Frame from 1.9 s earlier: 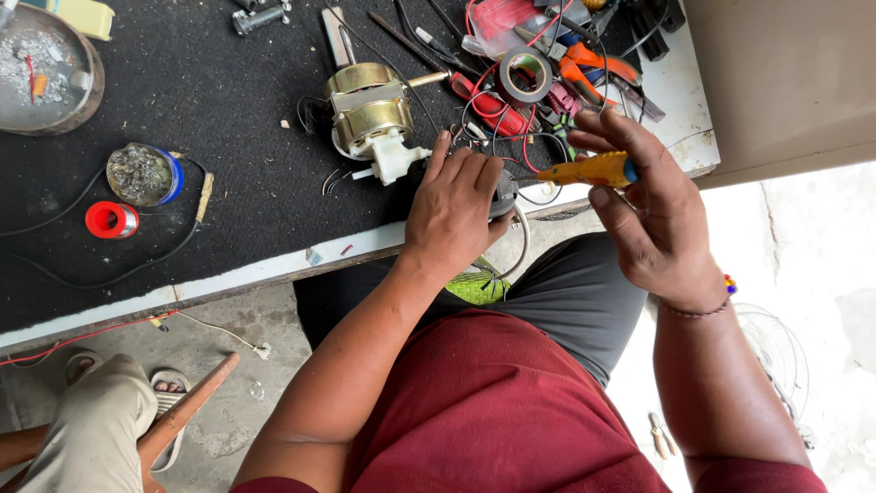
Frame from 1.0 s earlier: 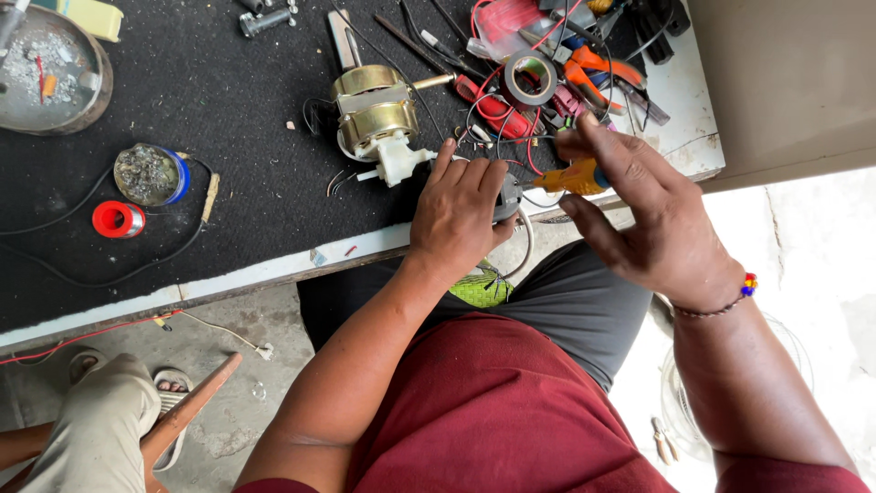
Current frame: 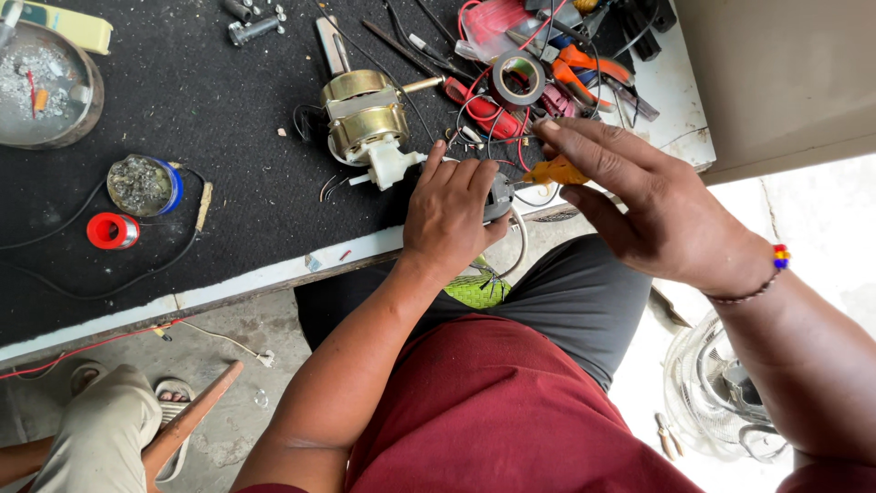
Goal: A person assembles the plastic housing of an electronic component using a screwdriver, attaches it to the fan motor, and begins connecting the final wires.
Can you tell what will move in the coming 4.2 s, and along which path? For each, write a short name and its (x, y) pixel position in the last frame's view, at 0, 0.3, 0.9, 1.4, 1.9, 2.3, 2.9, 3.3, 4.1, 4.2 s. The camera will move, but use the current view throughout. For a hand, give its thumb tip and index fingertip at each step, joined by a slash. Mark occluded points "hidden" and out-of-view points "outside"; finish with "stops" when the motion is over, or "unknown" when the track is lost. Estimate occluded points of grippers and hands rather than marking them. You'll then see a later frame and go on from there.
yellow-handled screwdriver: (561, 170) (571, 162) (560, 188) (552, 188) (568, 176) (571, 177) (575, 175) (549, 188) (575, 176) (575, 183)
right hand: (569, 193)/(552, 125) (563, 179)/(572, 121) (559, 211)/(593, 183) (567, 203)/(589, 190) (581, 180)/(597, 151) (554, 197)/(619, 175) (579, 191)/(616, 159) (566, 208)/(588, 190) (576, 196)/(619, 160) (580, 199)/(609, 157)

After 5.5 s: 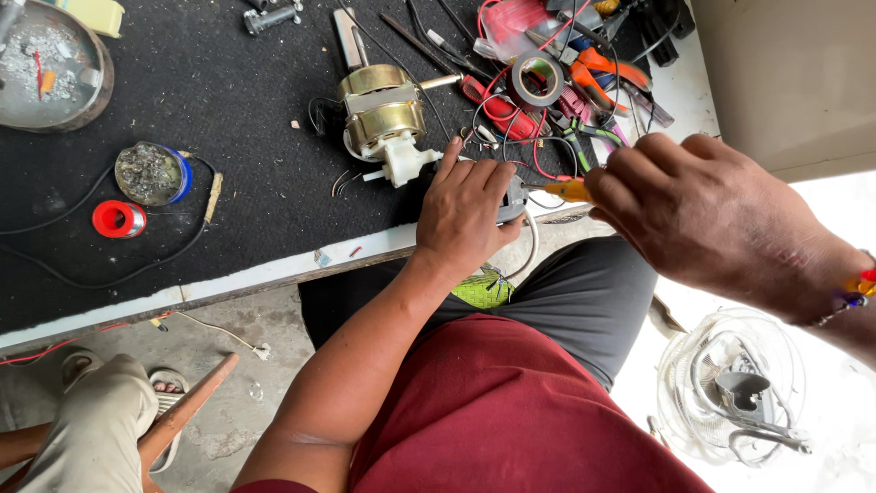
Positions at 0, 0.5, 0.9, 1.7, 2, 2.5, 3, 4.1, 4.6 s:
yellow-handled screwdriver: (575, 190) (594, 194) (564, 191) (573, 194) (592, 200) (564, 199) (548, 200) (612, 128) (581, 86)
dark grey plastic housing with cable: (505, 197) (504, 196) (506, 198) (509, 199) (509, 199) (507, 199) (508, 200) (498, 202) (504, 173)
left hand: (521, 215)/(510, 172) (520, 215)/(511, 173) (521, 214)/(510, 173) (521, 215)/(511, 173) (521, 215)/(510, 176) (522, 214)/(513, 172) (522, 214)/(511, 174) (489, 231)/(508, 174) (518, 203)/(496, 133)
right hand: (591, 207)/(617, 183) (614, 214)/(628, 185) (574, 216)/(604, 200) (592, 204)/(619, 208) (591, 219)/(607, 177) (579, 210)/(600, 208) (581, 206)/(588, 220) (609, 159)/(625, 123) (579, 106)/(588, 74)

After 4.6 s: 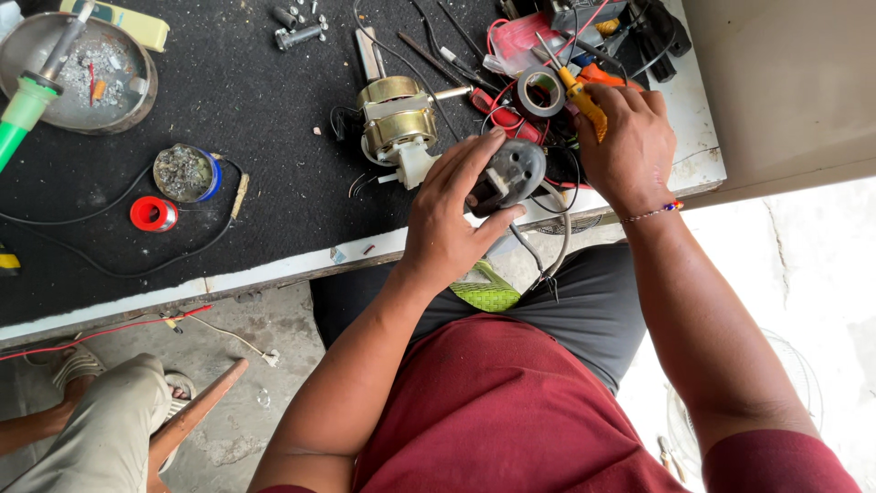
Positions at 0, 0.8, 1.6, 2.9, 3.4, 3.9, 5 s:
yellow-handled screwdriver: (580, 100) (599, 109) stops
dark grey plastic housing with cable: (506, 175) (576, 159) (499, 201) (513, 203) (522, 205) (514, 218) (508, 220)
left hand: (519, 205)/(499, 139) (575, 203)/(557, 126) (478, 196)/(514, 151) (521, 246)/(518, 145) (526, 247)/(517, 154) (525, 228)/(514, 162) (495, 201)/(522, 168)
right hand: (579, 118)/(587, 90) (638, 156)/(584, 140) (525, 213)/(534, 186) (538, 214)/(547, 194) (546, 210)/(551, 202) (540, 216)/(548, 221) (525, 221)/(530, 199)

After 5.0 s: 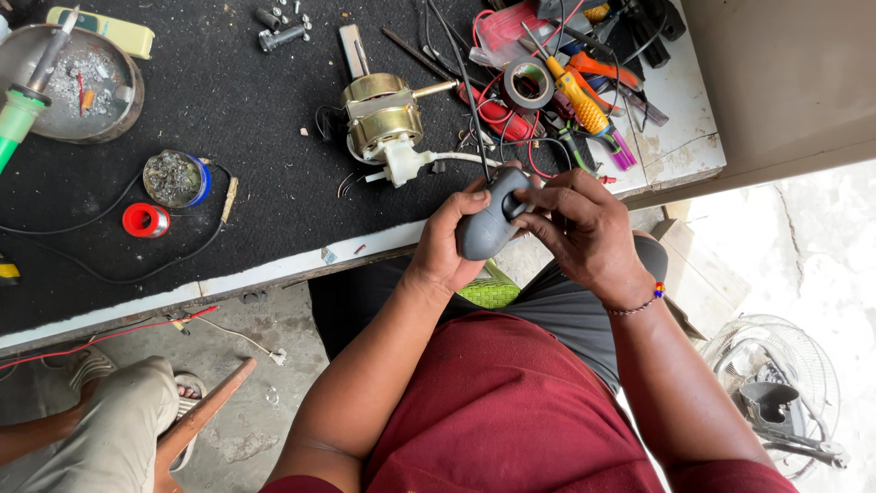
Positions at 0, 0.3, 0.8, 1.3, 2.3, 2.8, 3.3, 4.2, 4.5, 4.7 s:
dark grey plastic housing with cable: (493, 215) (483, 183) (574, 66) (575, 76) (545, 9) (402, 25) (456, 79) stops
brass fan motor with white gearbox and cable: (382, 116) (382, 116) (382, 116) (384, 114) (378, 175) (390, 183) (404, 159) (420, 188) (416, 185) (411, 185)
left hand: (484, 196)/(511, 161) (485, 171)/(489, 113) (491, 88)/(461, 26) (423, 146)/(351, 69) (415, 199)/(335, 148) (432, 190)/(362, 172) (442, 128)/(391, 150) (444, 232)/(392, 183) (463, 217)/(383, 200) (455, 210)/(378, 204)
right hand: (513, 216)/(517, 193) (535, 225)/(568, 153) (550, 195)/(544, 152) (555, 180)/(553, 149) (580, 74)/(580, 36) (470, 23)/(444, 1) (501, 54)/(523, 6) (464, 215)/(482, 141) (468, 187)/(477, 140) (478, 188)/(488, 143)

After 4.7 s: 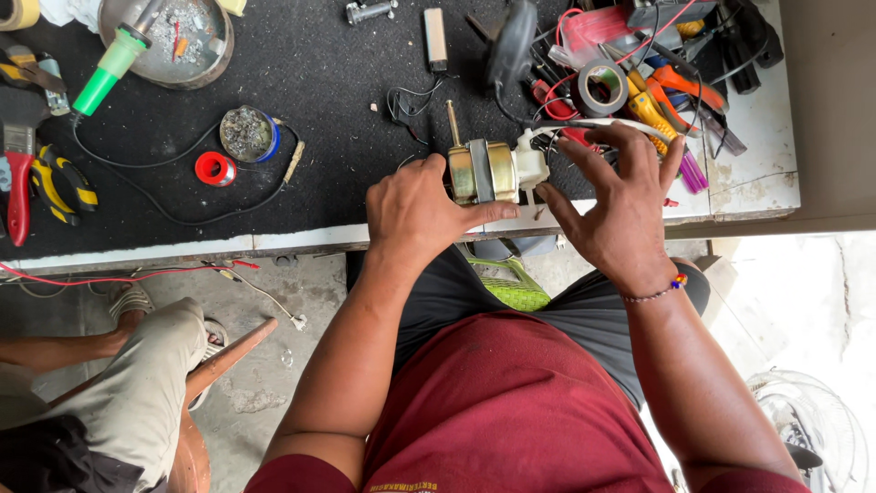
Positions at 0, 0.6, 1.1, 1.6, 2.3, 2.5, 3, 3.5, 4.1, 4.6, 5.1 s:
dark grey plastic housing with cable: (511, 47) (511, 47) (511, 47) (511, 47) (511, 47) (511, 47) (511, 47) (511, 47) (511, 47) (555, 94) (620, 174)
brass fan motor with white gearbox and cable: (482, 173) (492, 183) (492, 183) (497, 175) (484, 185) (485, 184) (486, 179) (486, 182) (475, 175) (464, 183) (470, 178)
small black capacitor with wires: (398, 105) (390, 83) (514, 124) (629, 154) (512, 70) (479, 46) stops
left hand: (513, 205)/(436, 188) (409, 86)/(395, 63) (530, 153)/(520, 103) (525, 218)/(516, 129) (512, 221)/(506, 150) (513, 223)/(503, 153) (517, 224)/(491, 132) (500, 220)/(482, 140) (494, 211)/(474, 132) (489, 216)/(461, 142) (496, 205)/(467, 126)
right hand: (540, 187)/(559, 144) (552, 198)/(567, 163) (578, 183)/(592, 129) (650, 163)/(645, 135) (578, 14)/(577, 20) (609, 73)/(619, 51) (619, 168)/(635, 139) (638, 160)/(648, 142) (584, 128)/(610, 78) (549, 103)/(570, 50) (599, 165)/(650, 150)

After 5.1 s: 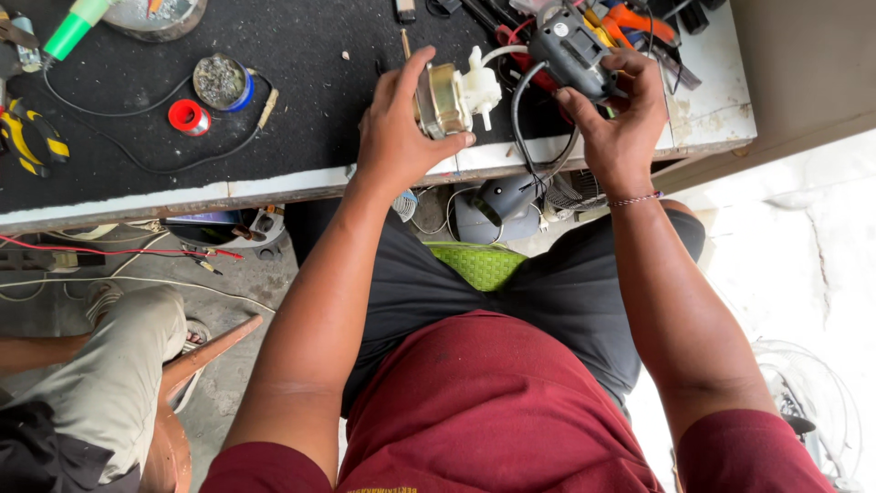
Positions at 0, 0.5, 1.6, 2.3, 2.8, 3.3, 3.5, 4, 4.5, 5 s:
dark grey plastic housing with cable: (572, 55) (555, 90) (531, 83) (534, 79) (541, 76) stops
brass fan motor with white gearbox and cable: (438, 101) (453, 107) (441, 111) stops
left hand: (467, 141)/(434, 57) (475, 144)/(456, 66) (472, 154)/(431, 51) (464, 169)/(443, 48) (483, 170)/(458, 71) (483, 141)/(443, 74) stops
right hand: (563, 94)/(608, 70) (547, 124)/(587, 96) (520, 121)/(560, 81) (530, 125)/(563, 74) (505, 147)/(515, 122) (602, 251)/(596, 237) unknown

